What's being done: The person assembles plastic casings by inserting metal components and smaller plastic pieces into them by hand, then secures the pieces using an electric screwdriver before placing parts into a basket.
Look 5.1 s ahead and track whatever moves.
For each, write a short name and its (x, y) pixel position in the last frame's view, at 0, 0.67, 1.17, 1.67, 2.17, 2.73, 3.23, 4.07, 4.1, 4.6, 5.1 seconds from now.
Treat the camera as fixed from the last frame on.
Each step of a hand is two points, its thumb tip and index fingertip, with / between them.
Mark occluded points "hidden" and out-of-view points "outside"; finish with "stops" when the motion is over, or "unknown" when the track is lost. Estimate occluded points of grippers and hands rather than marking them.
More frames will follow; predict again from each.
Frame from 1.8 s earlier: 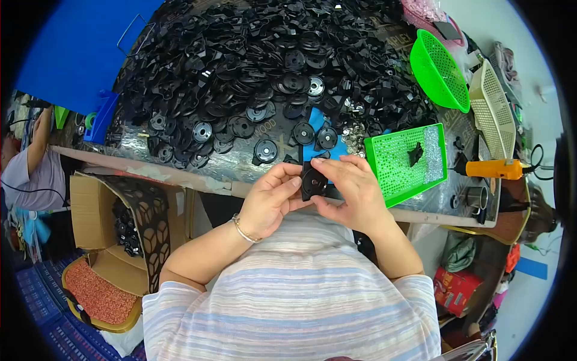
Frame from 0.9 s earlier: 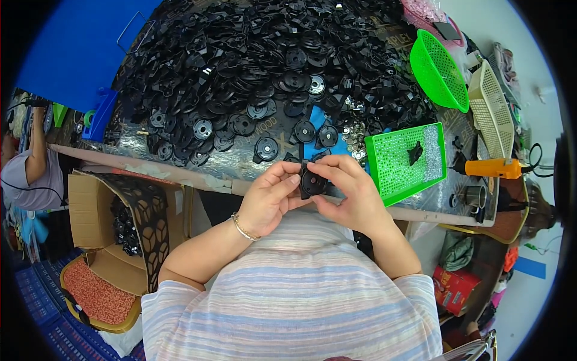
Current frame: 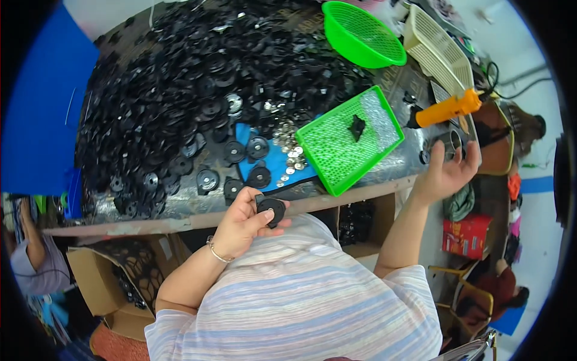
orange electric screwdriver: (446, 109) (453, 149) (411, 166) (407, 165) (416, 169) (394, 194) (410, 187) (402, 177) (401, 177) (421, 195) (388, 185)
black round plastic casing: (270, 210) (298, 186) (304, 190) stops
left hand: (272, 212)/(266, 199) (301, 189)/(301, 178) (307, 195)/(306, 180) (307, 193)/(308, 181) stops
right hand: (439, 142)/(474, 144) (471, 157)/(455, 115) (397, 168)/(395, 141) (393, 163)/(393, 140) (412, 168)/(405, 144) (372, 207)/(368, 171) (399, 206)/(383, 167) (375, 180)/(379, 161) (376, 181)/(380, 161) (423, 213)/(408, 168) (352, 205)/(350, 169)

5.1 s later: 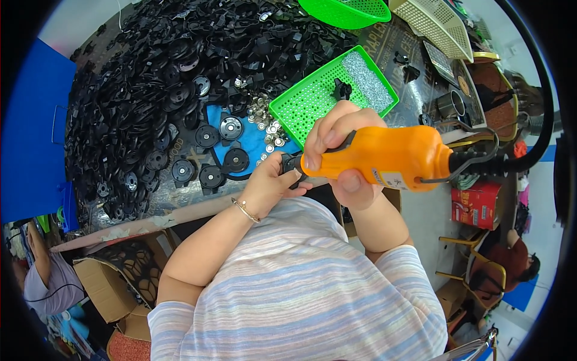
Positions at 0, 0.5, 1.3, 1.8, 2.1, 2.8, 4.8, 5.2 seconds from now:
orange electric screwdriver: (376, 157) (403, 131) (388, 132) (412, 169) (392, 173) (382, 170) (404, 126) (404, 120)
black round plastic casing: (292, 168) (297, 167) (297, 166) (298, 169) (298, 169) (299, 169) (173, 180) (169, 186)
black round plastic casing: (183, 171) (183, 171) (183, 171) (183, 171) (183, 171) (183, 171) (192, 179) (289, 187)
left hand: (299, 172)/(298, 162) (299, 173)/(297, 155) (303, 185)/(298, 154) (304, 184)/(300, 156) (304, 184)/(300, 156) (303, 182)/(302, 153) (191, 182)/(177, 172) (291, 187)/(293, 181)
right hand: (330, 186)/(327, 140) (371, 142)/(374, 110) (362, 137)/(359, 108) (401, 199)/(377, 147) (355, 205)/(349, 153) (340, 204)/(330, 157) (388, 125)/(388, 98) (389, 119)/(388, 96)

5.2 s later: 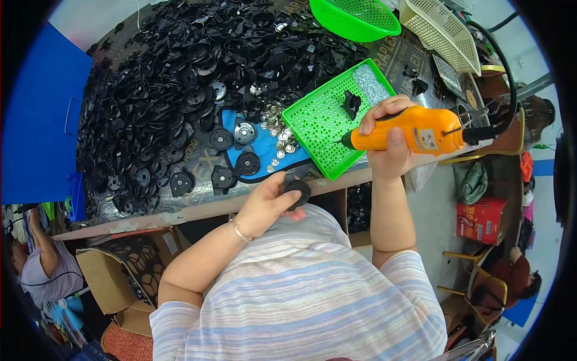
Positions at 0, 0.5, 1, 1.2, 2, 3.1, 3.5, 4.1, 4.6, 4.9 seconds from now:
orange electric screwdriver: (407, 131) (397, 168) (382, 163) (421, 152) (399, 135) (391, 189) (430, 168) (405, 136) (425, 157) (392, 189)
black round plastic casing: (297, 192) (303, 181) (304, 182) stops
left hand: (298, 192)/(301, 186) (309, 181)/(309, 181) (309, 183)/(307, 183) (306, 184)/(308, 182) (305, 185)/(307, 181) (306, 183)/(307, 181) (305, 185)/(308, 177) (311, 201)/(312, 177) stops
right hand: (393, 129)/(393, 108) (396, 191)/(376, 140) (363, 191)/(346, 144) (416, 172)/(399, 118) (377, 137)/(378, 111) (357, 215)/(351, 171) (433, 197)/(405, 145) (385, 139)/(387, 109) (440, 176)/(417, 129) (394, 223)/(371, 168)

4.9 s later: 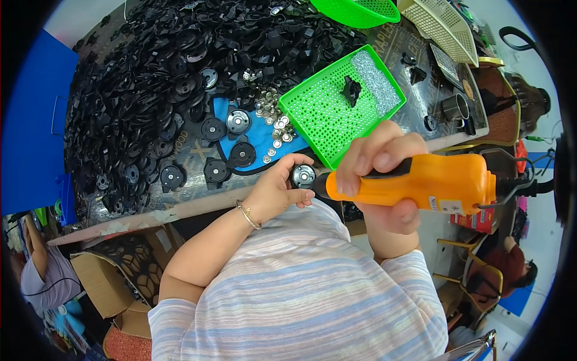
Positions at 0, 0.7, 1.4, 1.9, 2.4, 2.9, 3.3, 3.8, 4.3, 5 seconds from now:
orange electric screwdriver: (408, 183) (434, 183) (435, 156) (455, 177) (453, 169) (440, 149) (447, 166) (431, 145) (422, 136) (445, 178)
round green basket: (354, 8) (354, 8) (354, 8) outside outside (125, 38) (129, 44) stops
black round plastic casing: (303, 177) (297, 179) (170, 156) (147, 106) (129, 53) stops
black round plastic casing: (213, 129) (213, 129) (213, 129) (213, 129) (213, 129) (213, 129) (211, 130) (194, 129) (298, 185) (307, 170)
left hand: (313, 195)/(311, 164) (308, 199)/(306, 167) (179, 164)/(157, 137) (336, 0)/outside outside (142, 79)/(146, 75) (208, 131)/(190, 125) (205, 129)/(193, 122) (299, 187)/(304, 179) (310, 173)/(310, 171)
right hand: (412, 220)/(384, 159) (451, 222)/(424, 153) (448, 173)/(425, 130) (460, 189)/(447, 154) (460, 179)/(448, 149) (453, 158)/(434, 122) (459, 174)/(444, 136) (426, 149)/(422, 115) (412, 135)/(410, 105) (463, 205)/(444, 149)

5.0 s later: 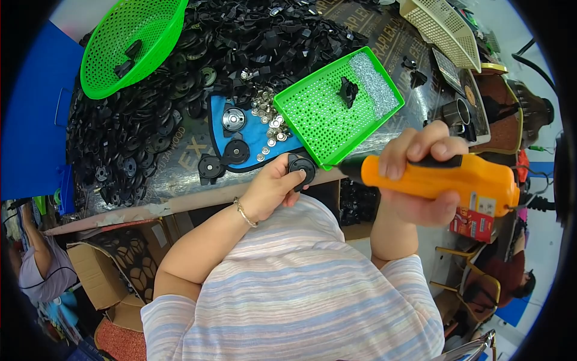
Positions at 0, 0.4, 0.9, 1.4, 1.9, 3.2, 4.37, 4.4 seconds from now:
orange electric screwdriver: (437, 179) (403, 182) (434, 173) (401, 133) (397, 133) (402, 164) (403, 142) (403, 142)
left hand: (304, 174)/(304, 171) (304, 174)/(306, 172) (306, 172)/(307, 172) (306, 173)/(306, 173) (306, 173)/(307, 173) (307, 175)/(308, 174) (300, 183)/(299, 150) (300, 183)/(299, 150)
right hand: (456, 208)/(436, 148) (402, 209)/(382, 151) (439, 205)/(418, 140) (390, 142)/(382, 102) (384, 139)/(375, 102) (401, 201)/(372, 143) (390, 153)/(377, 116) (391, 153)/(378, 115)

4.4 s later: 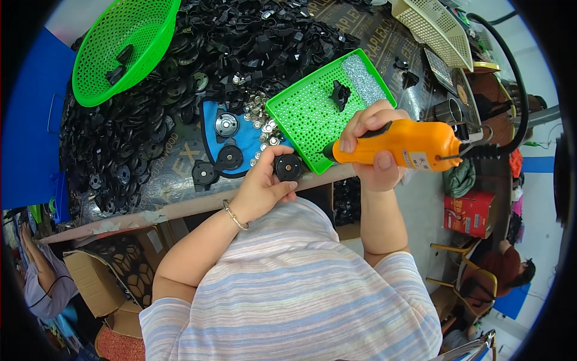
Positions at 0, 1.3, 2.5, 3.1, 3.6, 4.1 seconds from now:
orange electric screwdriver: (395, 146) (418, 165) (432, 170) (425, 174) (439, 167) (444, 154)
black round plastic casing: (288, 168) (273, 154) (139, 34) stops
left hand: (293, 186)/(291, 153) (277, 169)/(269, 132) unknown
right hand: (384, 158)/(370, 120) (441, 198)/(404, 145) (443, 187)/(423, 147) (439, 191)/(415, 144) (446, 191)/(435, 136) (442, 169)/(431, 116)

